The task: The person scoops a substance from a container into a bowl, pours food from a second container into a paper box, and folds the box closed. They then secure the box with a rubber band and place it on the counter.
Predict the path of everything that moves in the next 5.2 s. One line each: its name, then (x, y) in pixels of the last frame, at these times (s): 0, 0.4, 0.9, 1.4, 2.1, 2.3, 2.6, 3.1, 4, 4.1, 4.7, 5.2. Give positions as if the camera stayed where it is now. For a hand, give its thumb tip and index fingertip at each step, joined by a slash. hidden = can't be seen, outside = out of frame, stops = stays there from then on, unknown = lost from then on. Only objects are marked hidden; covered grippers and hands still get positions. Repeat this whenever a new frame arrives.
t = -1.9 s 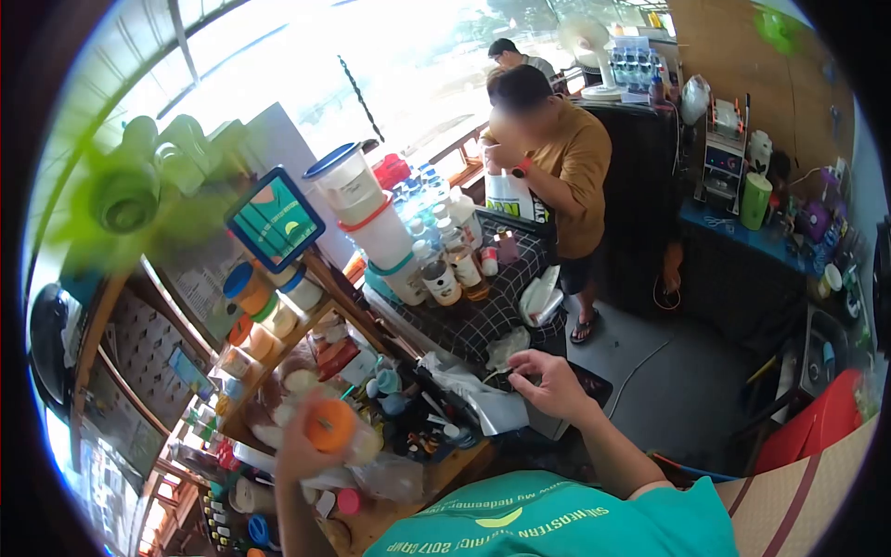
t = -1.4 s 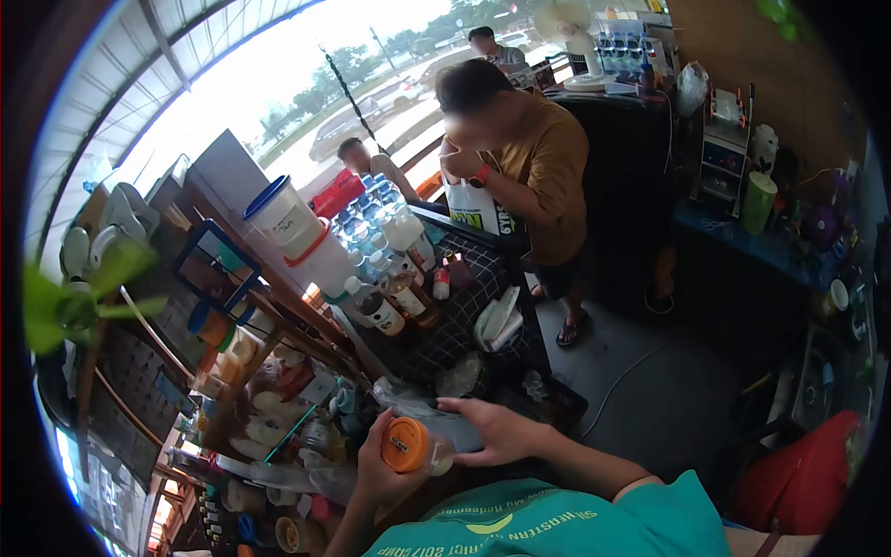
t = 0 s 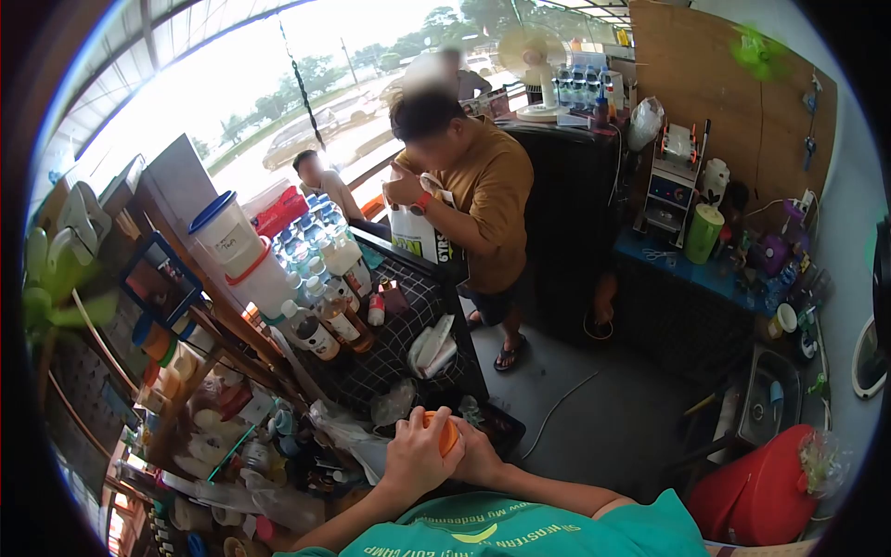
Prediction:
orange-lidded jar of pale powder: (447, 437) (439, 439) (437, 458) (439, 457) (427, 447) (402, 476) (335, 500) (346, 494) (194, 432) (174, 409) (160, 385) (159, 383)
clear jar of orange seasoning: (166, 382) (166, 382) (166, 382) (166, 382) (166, 382) (166, 382) (166, 382) (166, 382) (150, 447) (154, 469) (212, 551) (221, 528)
orange lid of the seasoning jar: (152, 375) (152, 375) (152, 375) (152, 375) (152, 375) (152, 375) (152, 375) (152, 375) (142, 448) (147, 471) (202, 549) (208, 527)
left hand: (461, 440)/(445, 409) (453, 449)/(441, 410) (443, 467)/(449, 425) (446, 464)/(453, 437) (432, 456)/(428, 422) (403, 492)/(404, 460) (319, 520)/(314, 474) (161, 372)/(130, 354) (158, 454)/(121, 437) (163, 477)/(125, 460) (214, 554)/(176, 539) (221, 537)/(183, 515)
right hand: (431, 464)/(442, 414) (437, 467)/(429, 417) (449, 480)/(420, 448) (441, 479)/(424, 437) (438, 479)/(405, 443) (419, 495)/(379, 471) (371, 515)/(323, 489) (351, 523)/(332, 478) (192, 458)/(185, 423) (175, 434)/(171, 406) (159, 409)/(161, 376) (201, 487)/(180, 468)

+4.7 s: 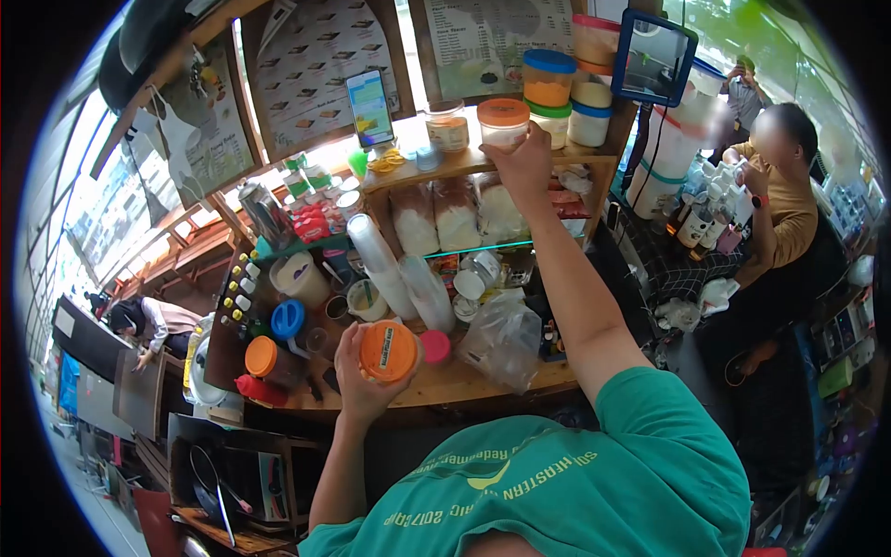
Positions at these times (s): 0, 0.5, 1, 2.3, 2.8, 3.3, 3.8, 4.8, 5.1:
clear jar of orange seasoning: (386, 355) (446, 334) (580, 382) (518, 387) (413, 389) (412, 376) (417, 381) (406, 378) (403, 375)
orange lid of the seasoning jar: (388, 351) (450, 328) (594, 379) (517, 385) (399, 385) (379, 383) hidden hidden hidden
small pale plastic spoon: hidden hidden hidden hidden hidden (400, 381) (397, 378) (390, 372) (383, 373)
left hand: (408, 366)/(354, 320) (468, 351)/(423, 295) (594, 407)/(631, 384) (542, 379)/(504, 385) (415, 393)/(390, 360) (362, 354)/(394, 363) (395, 391)/(398, 387) (381, 372)/(383, 367) (370, 368)/(373, 366)
right hand: (485, 147)/(530, 119) (512, 274)/(494, 233) (589, 414)/(575, 371) (520, 418)/(524, 377) (409, 411)/(411, 373) (383, 395)/(402, 357) (400, 398)/(412, 357) (400, 393)/(402, 355) (399, 391)/(400, 353)

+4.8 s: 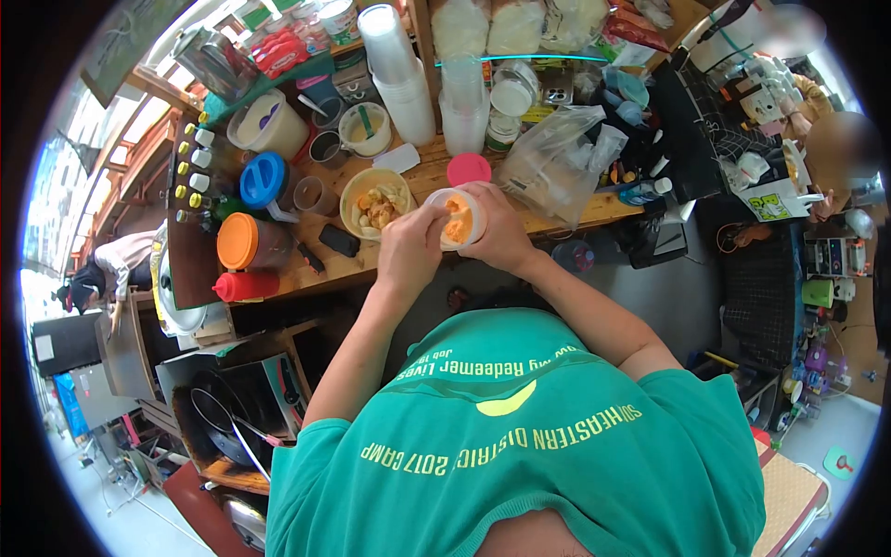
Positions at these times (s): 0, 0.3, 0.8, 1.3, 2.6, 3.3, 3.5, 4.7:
clear jar of orange seasoning: (455, 219) (448, 214) (441, 213) (444, 227) (424, 190) (476, 178) (512, 173) hidden
orange lid of the seasoning jar: hidden hidden hidden hidden hidden (479, 174) (514, 165) hidden
small pale plastic spoon: (451, 213) (433, 215) (361, 202) (338, 217) (416, 193) hidden hidden hidden
left hand: (441, 214)/(442, 207) (416, 212)/(418, 208) (344, 199)/(348, 198) (319, 217)/(321, 216) (364, 184)/(362, 167) (508, 214)/(519, 147) (554, 191)/(536, 136) unknown
right hand: (460, 240)/(462, 186) (456, 238)/(455, 184) (447, 234)/(450, 184) (449, 251)/(448, 200) (412, 232)/(427, 158) (441, 220)/(469, 148) (476, 209)/(510, 153) (675, 136)/(639, 147)

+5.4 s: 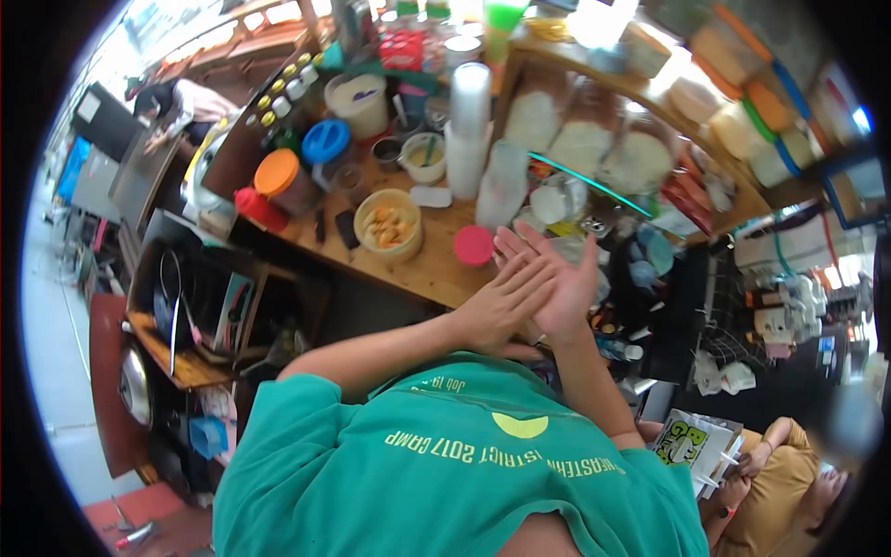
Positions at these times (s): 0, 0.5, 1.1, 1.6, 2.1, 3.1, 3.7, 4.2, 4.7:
translucent tub of fried food: (388, 226) (388, 221) (422, 261) (408, 243) (410, 239) (406, 237) (397, 235) (386, 230) (403, 213)
round purple lid: hidden hidden (403, 232) (393, 227) (411, 239) (382, 213) (356, 215) (352, 214) (374, 188)
left hand: (540, 345)/(559, 282) (363, 224)/(366, 225) (384, 218)/(380, 218) (385, 262)/(389, 254) (413, 267)/(433, 220) (390, 215)/(413, 177) (380, 202)/(397, 138) (340, 228)/(366, 173) (378, 209)/(392, 149)
right hand: (594, 232)/(519, 220) (405, 235)/(406, 244) (448, 288)/(440, 290) (430, 262)/(421, 267) (431, 254)/(428, 253) (411, 245)/(415, 221) (460, 201)/(423, 184) (458, 214)/(416, 201) (427, 217)/(420, 200)

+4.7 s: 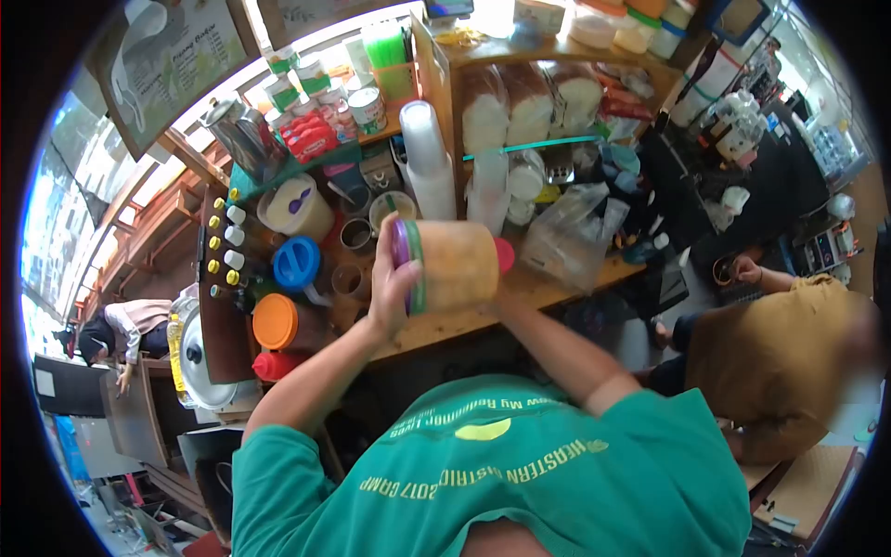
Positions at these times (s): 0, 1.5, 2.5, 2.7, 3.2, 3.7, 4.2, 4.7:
translucent tub of fried food: (451, 266) (455, 276) (467, 354) (472, 324) (465, 320) (479, 338) (469, 307) (455, 281)
round purple lid: (402, 266) (400, 282) (398, 380) (414, 350) (406, 343) (426, 362) (418, 323) (400, 283)
left hand: (432, 278)/(401, 220) (437, 327)/(395, 263) (432, 346)/(389, 280) (461, 330)/(398, 267) (421, 336)/(381, 249) (440, 385)/(405, 347) (436, 355)/(428, 275) (433, 339)/(405, 272)
right hand: (467, 256)/(439, 250) (475, 251)/(438, 255) (522, 230)/(453, 236) (506, 224)/(446, 234) (502, 209)/(445, 221) (517, 233)/(454, 233) (515, 232)/(456, 237) (493, 246)/(450, 254)

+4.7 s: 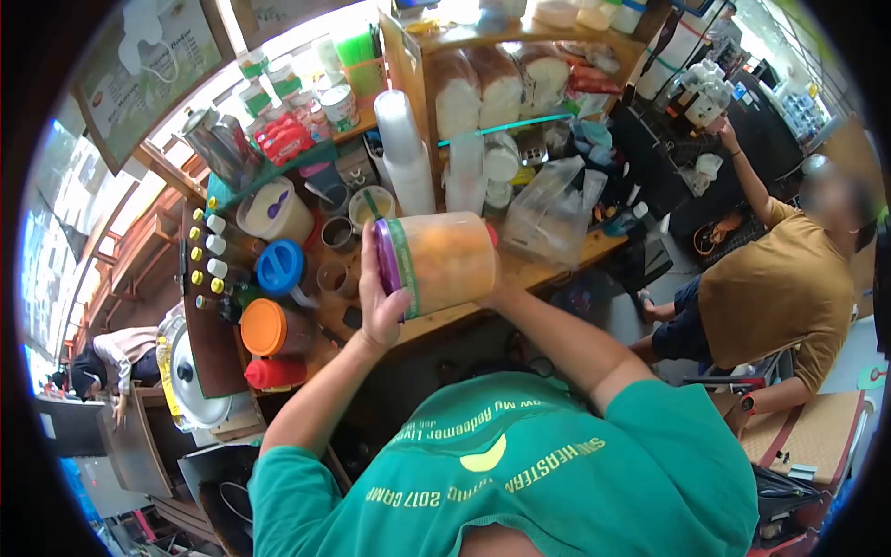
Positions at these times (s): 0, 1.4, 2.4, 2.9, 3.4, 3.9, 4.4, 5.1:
translucent tub of fried food: (441, 262) (416, 293) stops
round purple lid: (387, 269) (413, 289) stops
brown paper food box: hidden hidden hidden hidden outside (575, 262) (523, 382) (463, 426)
left hand: (427, 314)/(392, 250) (439, 229)/(411, 157) unknown
right hand: (476, 226)/(434, 236) (593, 273)/(574, 296) (626, 252)/(609, 263) (611, 239)/(597, 251) (628, 171)/(585, 151) (623, 245)/(612, 240) (563, 410)/(555, 404) (502, 416)/(499, 414)

